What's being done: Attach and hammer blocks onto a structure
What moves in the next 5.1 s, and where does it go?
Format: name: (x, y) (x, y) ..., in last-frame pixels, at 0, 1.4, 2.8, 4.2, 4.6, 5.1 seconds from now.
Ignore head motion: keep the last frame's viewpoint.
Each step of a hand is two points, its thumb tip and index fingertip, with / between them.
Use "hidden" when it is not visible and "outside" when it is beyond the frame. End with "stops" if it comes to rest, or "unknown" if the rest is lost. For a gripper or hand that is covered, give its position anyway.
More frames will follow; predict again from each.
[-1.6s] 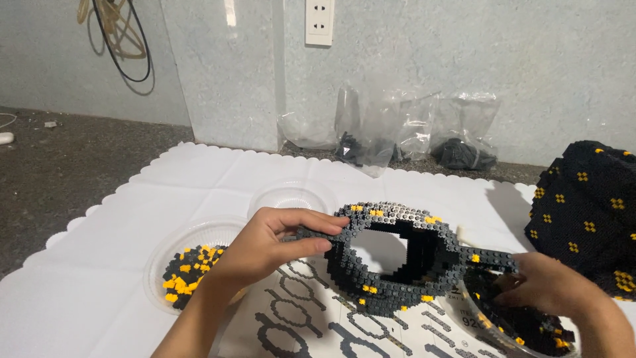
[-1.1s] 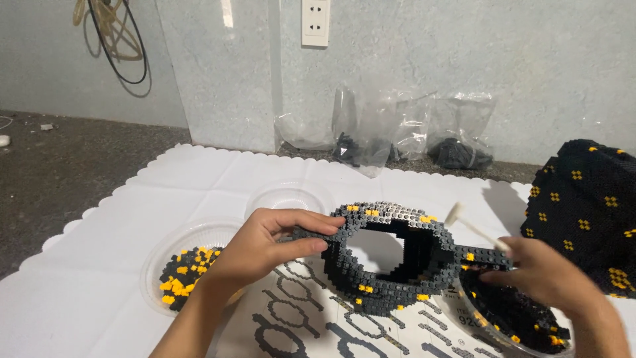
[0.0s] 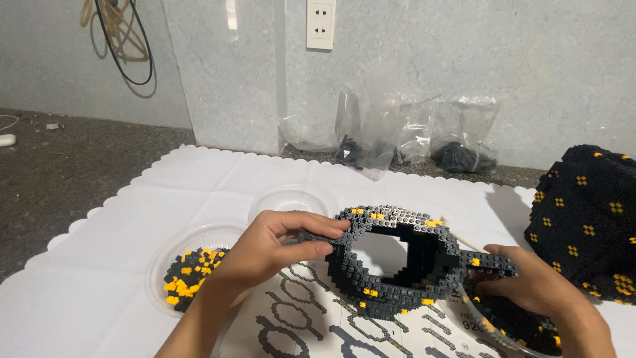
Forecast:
small white mallet: (459, 237) (551, 132) (431, 198) (392, 207) (386, 218) (385, 211)
tiny black block: hidden hidden hidden (317, 194) (320, 197) (339, 212)
left hand: (331, 249)/(341, 236) (341, 256)/(354, 238) (368, 254)/(369, 244) (311, 202)/(318, 189) (313, 204)/(322, 191) (335, 219)/(341, 208)
right hand: (480, 285)/(488, 253) (457, 214)/(477, 209) (373, 248)/(391, 255) (357, 274)/(376, 267) (357, 271)/(413, 280) (358, 273)/(421, 277)

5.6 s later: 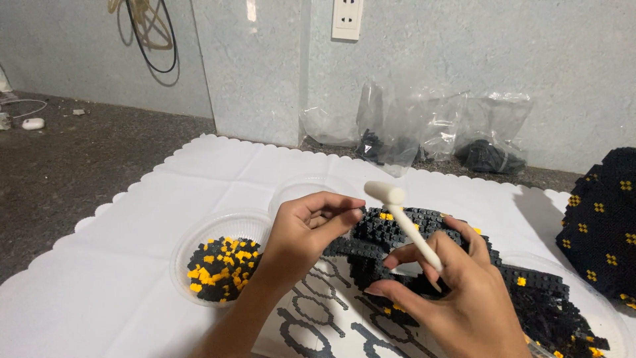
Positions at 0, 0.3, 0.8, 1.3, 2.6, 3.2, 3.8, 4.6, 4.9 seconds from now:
small white mallet: (399, 215) (410, 205) (419, 200) (417, 201) (432, 218) (424, 225) (422, 226) (437, 211) (440, 205)
tiny black block: (363, 210) (367, 214) (369, 216) (370, 217) (370, 219) (370, 219) (369, 219) (370, 219) (382, 238)
left hand: (357, 217)/(363, 206) (361, 222)/(367, 212) (361, 223)/(369, 216) (362, 224)/(370, 217) (361, 224)/(368, 218) (362, 224)/(369, 219) (363, 224)/(369, 218) (362, 225)/(369, 217) (376, 242)/(382, 234)
right hand: (379, 289)/(443, 278) (380, 293)/(450, 272) (408, 263)/(407, 273) (429, 282)/(395, 271) (435, 254)/(399, 260) (431, 257)/(393, 259) (431, 257)/(393, 262) (437, 248)/(401, 260) (438, 247)/(407, 261)

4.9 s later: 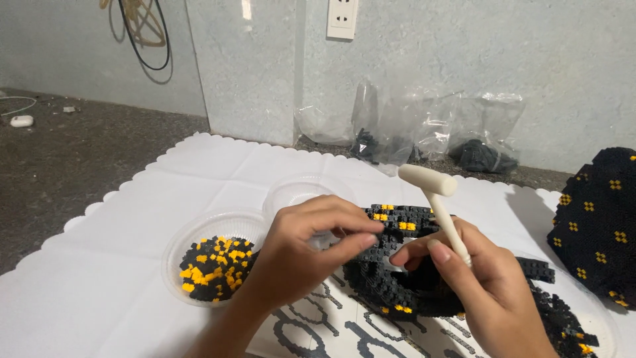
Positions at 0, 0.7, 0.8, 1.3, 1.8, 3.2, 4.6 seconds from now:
tiny black block: (380, 235) (381, 260) stops
left hand: (374, 239)/(380, 231) (379, 263)/(379, 258) stops
right hand: (435, 244)/(404, 259) (429, 247)/(392, 262) (430, 247)/(392, 262) (433, 246)/(398, 258) stops

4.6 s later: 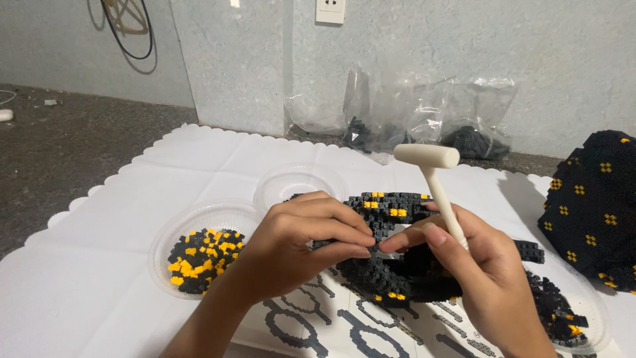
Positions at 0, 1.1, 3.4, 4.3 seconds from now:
small white mallet: (434, 182) (490, 184) hidden (494, 155)
right hand: (429, 226)/(390, 247) (502, 226)/(473, 249) unknown

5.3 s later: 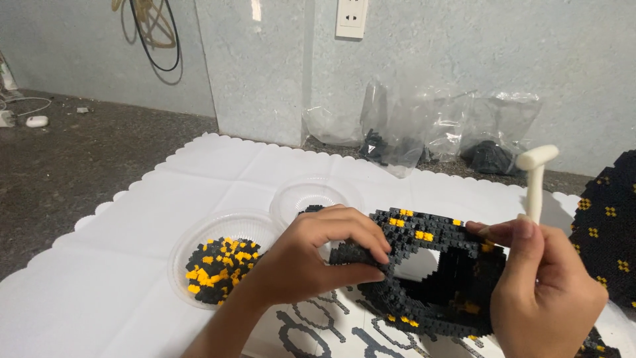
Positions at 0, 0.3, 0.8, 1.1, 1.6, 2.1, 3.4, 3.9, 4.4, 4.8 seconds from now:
small white mallet: (536, 179) (531, 180) (531, 178) (524, 178) (521, 178) (516, 180) (469, 259) (502, 271) (497, 269) (495, 267)
left hand: (383, 278)/(384, 263) (373, 278)/(384, 248) (252, 169)/(268, 187) (240, 243)/(260, 250) (224, 237)/(251, 237) (224, 232)/(250, 238) (369, 257)/(368, 249) (361, 257)/(364, 245) (366, 262)/(364, 257) (367, 262)/(362, 261)
right hand: (530, 218)/(490, 228) (528, 219)/(488, 229) (527, 215)/(489, 229) (521, 214)/(486, 228) (520, 218)/(483, 230) (514, 217)/(481, 230) (438, 282)/(415, 266) (390, 291)/(443, 283) (389, 292)/(442, 285) (389, 293)/(438, 277)

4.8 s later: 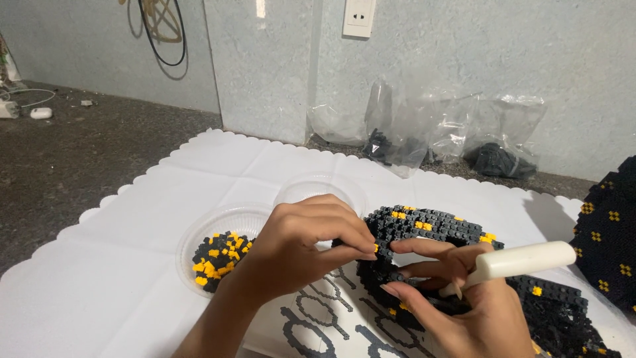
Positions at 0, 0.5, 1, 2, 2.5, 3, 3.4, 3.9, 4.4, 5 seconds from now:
small white mallet: (502, 266) (500, 264) (499, 263) (496, 251) (473, 235) (452, 251) (427, 260) (442, 252) (449, 260) (460, 253)
tiny yellow block: (376, 248) hidden hidden (386, 250) (393, 250) (391, 248) (391, 249) (389, 249) (391, 249) (388, 253)
left hand: (375, 258)/(371, 256) (372, 254)/(374, 254) (374, 255)/(377, 254) (387, 261)/(388, 242) (395, 258)/(391, 249) (394, 259)/(391, 247) (396, 261)/(391, 247) (393, 262)/(391, 249) (393, 263)/(393, 246) (389, 264)/(388, 249)
right hand: (395, 289)/(444, 274) (396, 288)/(449, 279) (394, 288)/(441, 274) (477, 263)/(441, 236) (503, 290)/(485, 255) (486, 304)/(475, 243) (492, 302)/(468, 286) (472, 298)/(457, 248) (492, 330)/(465, 258) (496, 315)/(473, 255)

